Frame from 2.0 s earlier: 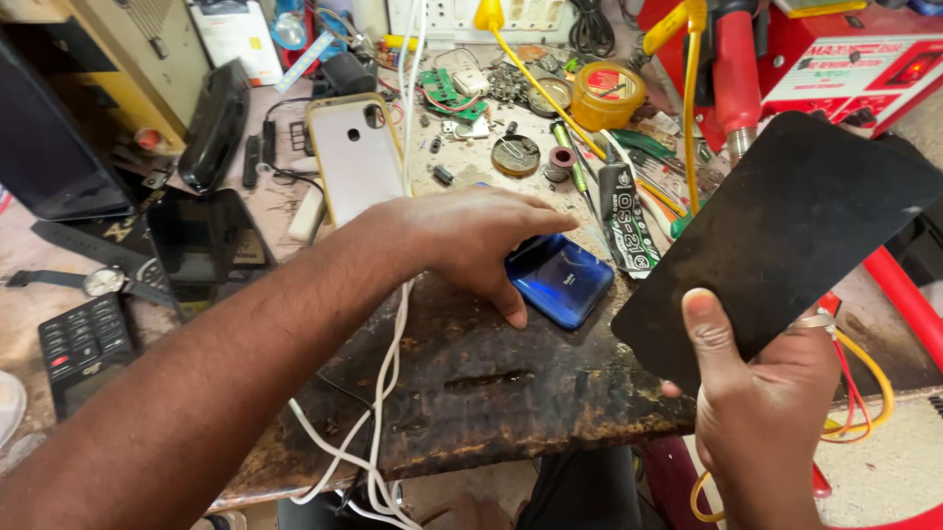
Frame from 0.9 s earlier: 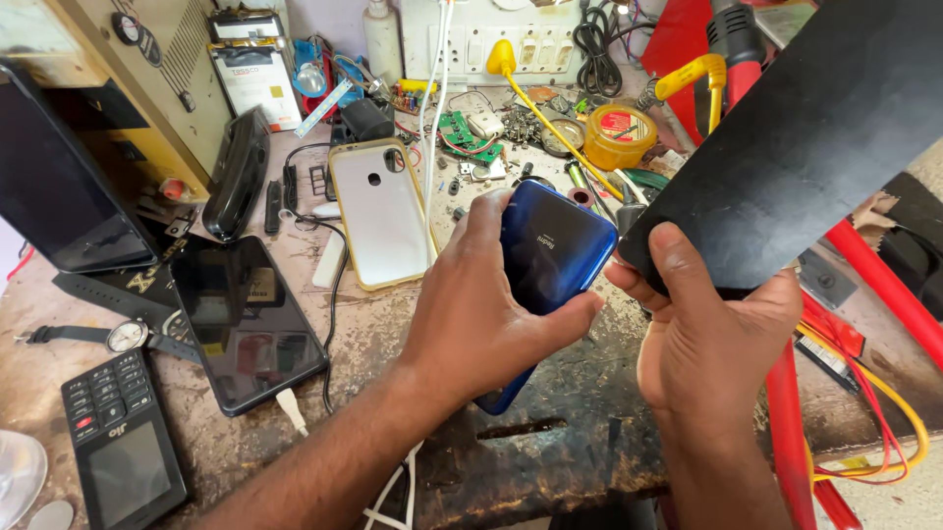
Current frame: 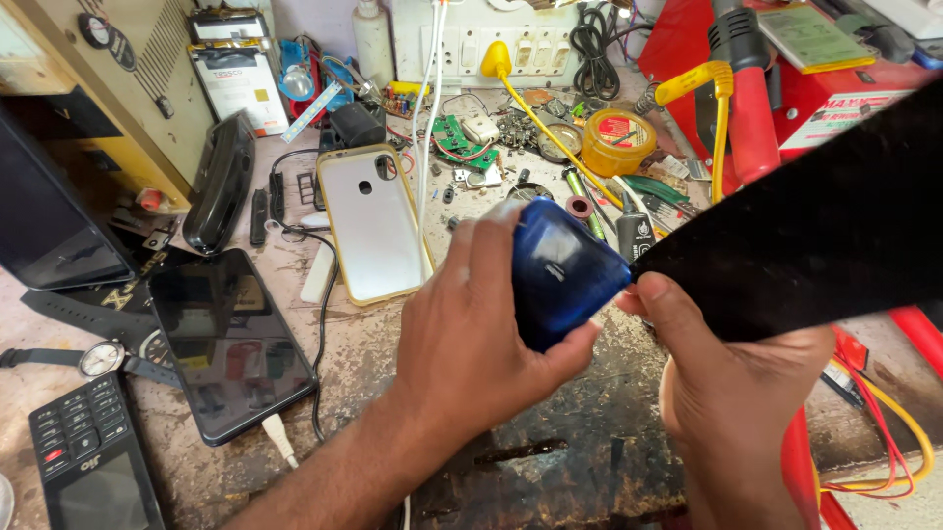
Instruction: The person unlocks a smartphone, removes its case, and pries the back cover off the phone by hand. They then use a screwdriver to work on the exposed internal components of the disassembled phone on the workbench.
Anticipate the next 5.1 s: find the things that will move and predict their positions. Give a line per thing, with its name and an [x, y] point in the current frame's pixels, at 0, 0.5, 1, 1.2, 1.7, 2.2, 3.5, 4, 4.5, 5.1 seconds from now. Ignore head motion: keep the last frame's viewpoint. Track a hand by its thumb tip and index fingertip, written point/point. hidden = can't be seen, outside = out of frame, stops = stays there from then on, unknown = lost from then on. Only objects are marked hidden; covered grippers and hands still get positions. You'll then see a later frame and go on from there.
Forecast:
blue Redmi smartphone: [533, 302] [541, 302] [534, 303] [538, 302] [528, 301] [515, 297] [452, 266] stops
thin black plastic sheet: [825, 236] [814, 372] [670, 444] [717, 446] [813, 273] [772, 147] [582, 236] [624, 218] [610, 230] [614, 217]
left hand: [584, 329]/[513, 208] [588, 338]/[533, 210] [564, 321]/[529, 221] [564, 317]/[537, 219] [564, 320]/[524, 201] [584, 298]/[497, 198] [487, 207]/[419, 210] [501, 221]/[414, 213] [505, 221]/[405, 205] [507, 223]/[412, 209]
right hand: [647, 284]/[684, 273] [656, 299]/[717, 275] [626, 354]/[667, 304] [634, 335]/[666, 282] [634, 289]/[652, 271] [607, 251]/[627, 232] [517, 361]/[524, 333] [520, 344]/[533, 324] [517, 348]/[521, 338] [519, 352]/[530, 322]

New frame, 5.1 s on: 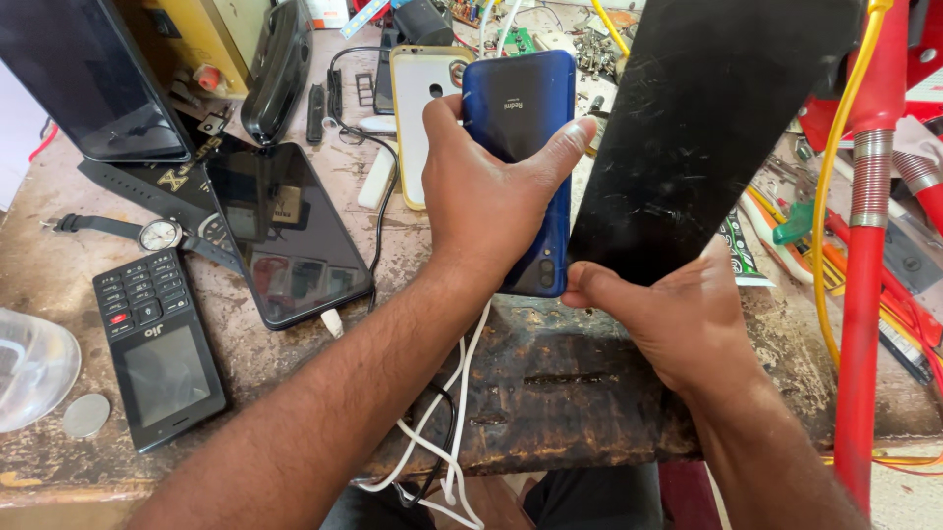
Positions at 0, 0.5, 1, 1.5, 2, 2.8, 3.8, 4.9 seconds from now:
blue Redmi smartphone: [520, 177] [521, 176] [556, 139] [535, 131] [523, 115] [526, 115] [456, 82] [469, 99]
thin black plastic sheet: [704, 132] [669, 153] [729, 137] [746, 115] [768, 92] [748, 75] [706, 146] [681, 170]
left hand: [585, 127]/[478, 107] [586, 125]/[478, 110] [564, 118]/[559, 67] [471, 38]/[597, 79] [468, 26]/[586, 79] [488, 38]/[591, 47] [402, 23]/outside [425, 55]/[498, 5]
right hand: [573, 270]/[587, 242] [577, 285]/[583, 261] [616, 249]/[609, 240] [627, 224]/[614, 212] [638, 214]/[630, 198] [631, 202]/[625, 176] [577, 214]/[573, 200] [601, 213]/[596, 204]

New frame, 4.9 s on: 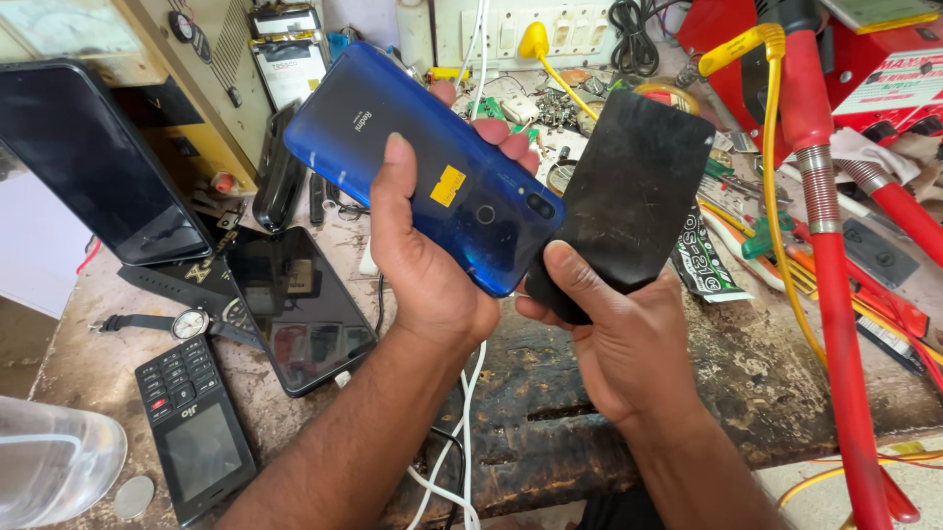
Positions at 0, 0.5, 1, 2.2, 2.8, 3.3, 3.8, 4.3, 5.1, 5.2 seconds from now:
blue Redmi smartphone: [430, 171] [428, 174] [440, 181] [468, 149] [536, 221] [571, 255] [559, 233] [548, 228] [526, 208] [525, 208]
thin black plastic sheet: [626, 203] [625, 197] [658, 192] [663, 163] [781, 98] [743, 102] [706, 71] [804, 67] [755, 33] [745, 35]
left hand: [385, 145]/[445, 92] [366, 155]/[436, 100] [388, 154]/[451, 103] [424, 139]/[441, 67] [561, 281]/[527, 141] [620, 297]/[579, 166] [612, 268]/[548, 153] [606, 258]/[521, 150] [617, 251]/[574, 144] [615, 247]/[564, 142]
right hand: [562, 250]/[560, 241] [563, 256]/[553, 245] [573, 256]/[563, 256] [595, 218]/[586, 209] [670, 230]/[688, 180] [682, 243]/[681, 222] [657, 209]/[668, 192] [654, 192]/[662, 165] [627, 163]/[630, 139] [621, 164]/[627, 139]

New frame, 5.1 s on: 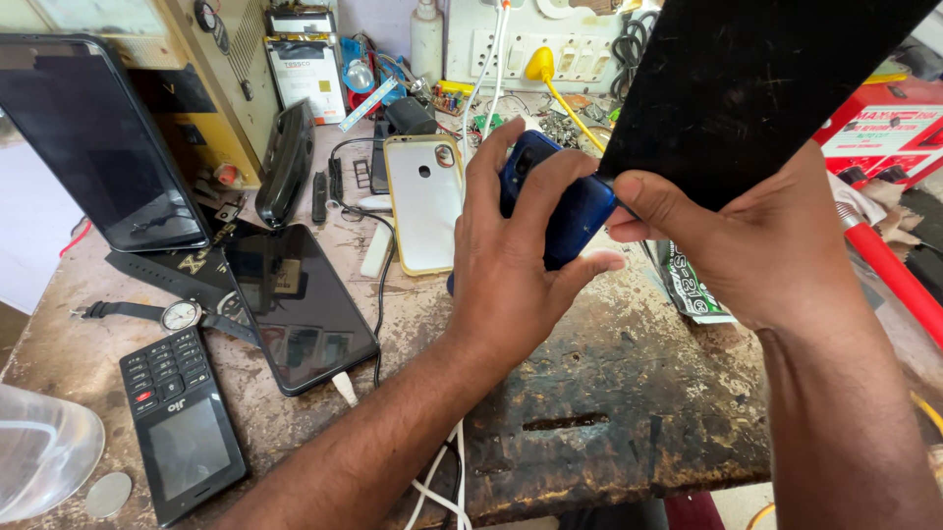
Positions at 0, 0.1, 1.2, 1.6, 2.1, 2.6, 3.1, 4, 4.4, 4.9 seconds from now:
blue Redmi smartphone: [530, 218] [530, 218] [528, 214] [529, 216] [526, 217] [523, 228] [543, 237] [533, 237] [546, 233] [541, 243]
thin black plastic sheet: [751, 74] [743, 75] [790, 137] [765, 111] [735, 87] [731, 117] [700, 102] [696, 130] [709, 122] [702, 132]
left hand: [612, 264]/[582, 160] [611, 260]/[572, 158] [594, 242]/[566, 149] [594, 239]/[566, 146] [579, 242]/[485, 105] [567, 239]/[489, 120] [594, 280]/[488, 121] [579, 261]/[482, 129] [607, 262]/[504, 130] [578, 284]/[491, 144]
right hand: [629, 182]/[633, 160] [624, 182]/[630, 159] [609, 215]/[626, 206] [602, 223]/[634, 182] [601, 187]/[610, 178] [595, 205]/[620, 168] [608, 183]/[613, 163] [596, 209]/[591, 196] [621, 188]/[616, 185] [594, 219]/[594, 204]

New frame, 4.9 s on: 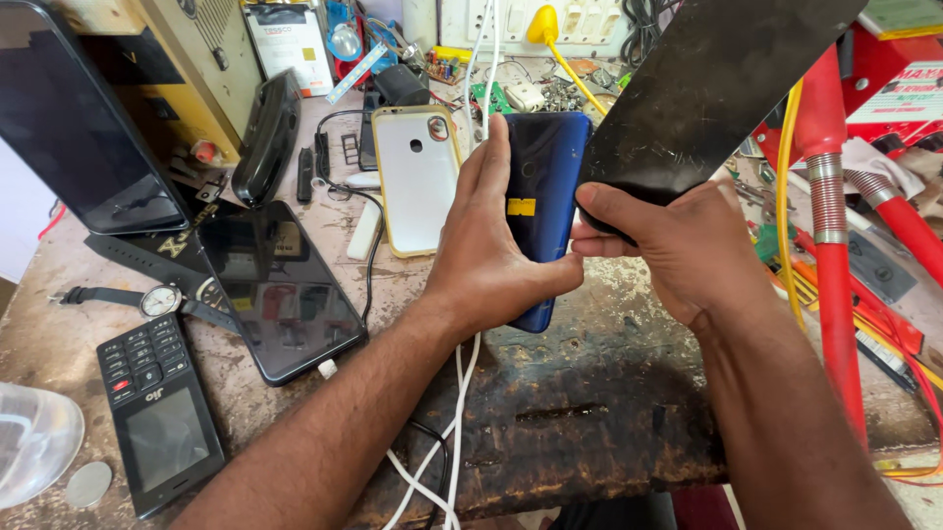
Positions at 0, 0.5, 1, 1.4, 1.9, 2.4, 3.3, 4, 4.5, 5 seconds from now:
blue Redmi smartphone: [533, 221] [535, 216] [544, 197] [547, 178] [545, 181] [545, 174] [547, 183] [544, 177] [553, 183] [555, 175]
thin black plastic sheet: [710, 96] [675, 123] [698, 88] [727, 85] [729, 90] [718, 98] [694, 101] [689, 109] [712, 103] [740, 91]
left hand: [572, 265]/[480, 114] [582, 257]/[488, 98] [579, 305]/[500, 118] [593, 281]/[510, 118] [563, 268]/[509, 120] [562, 264]/[506, 114] [562, 273]/[519, 122] [564, 264]/[510, 115] [565, 270]/[498, 124] [563, 268]/[492, 114]
right hand: [590, 195]/[591, 179] [596, 200]/[588, 199] [604, 177]/[602, 165] [610, 161]/[613, 155] [598, 188]/[599, 176] [614, 163]/[609, 157] [590, 187]/[599, 191] [587, 189]/[587, 175] [612, 190]/[607, 170] [635, 160]/[634, 152]

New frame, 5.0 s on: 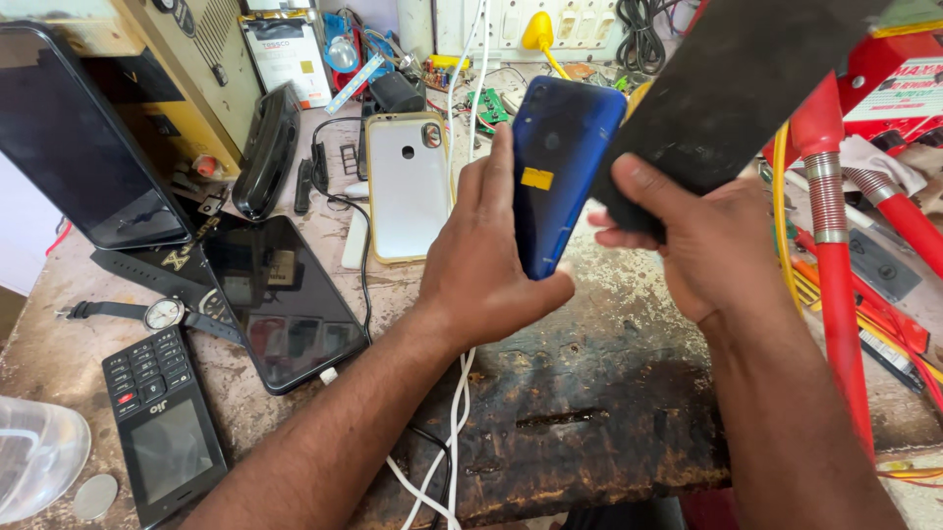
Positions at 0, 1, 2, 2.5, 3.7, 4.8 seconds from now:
blue Redmi smartphone: [548, 183] [555, 227] [557, 226] [579, 260] [541, 200] [486, 192]
thin black plastic sheet: [729, 96] [769, 72] [760, 79] [728, 83] [740, 80] [670, 115]
left hand: [559, 274]/[484, 123] [569, 274]/[556, 146] [546, 282]/[566, 165] [554, 277]/[601, 199] [509, 231]/[506, 118] [499, 138]/[425, 108]
right hand: [627, 166]/[626, 158] [680, 136]/[693, 113] [672, 150]/[697, 117] [659, 146]/[675, 122] [628, 187]/[648, 156] [572, 229]/[582, 206]

